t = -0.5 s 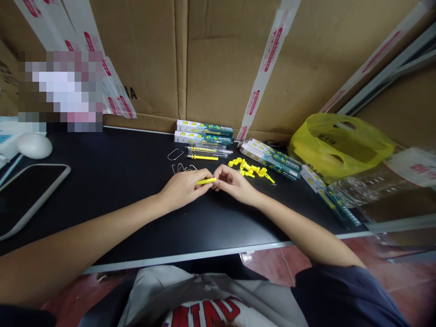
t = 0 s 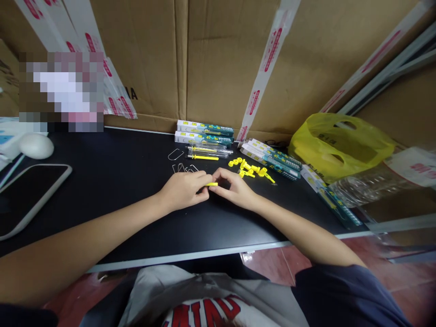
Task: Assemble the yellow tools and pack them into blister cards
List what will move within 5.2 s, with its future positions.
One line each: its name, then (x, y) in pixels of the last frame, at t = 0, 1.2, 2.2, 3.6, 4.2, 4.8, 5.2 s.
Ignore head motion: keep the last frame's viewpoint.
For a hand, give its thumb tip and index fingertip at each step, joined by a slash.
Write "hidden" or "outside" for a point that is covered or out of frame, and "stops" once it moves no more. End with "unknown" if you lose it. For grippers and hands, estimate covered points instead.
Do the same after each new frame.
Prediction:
left hand: (203, 186)/(204, 188) (209, 179)/(208, 188) (202, 183)/(199, 188) (203, 185)/(200, 187) (203, 185)/(202, 187) (205, 182)/(203, 182) (206, 181)/(204, 184)

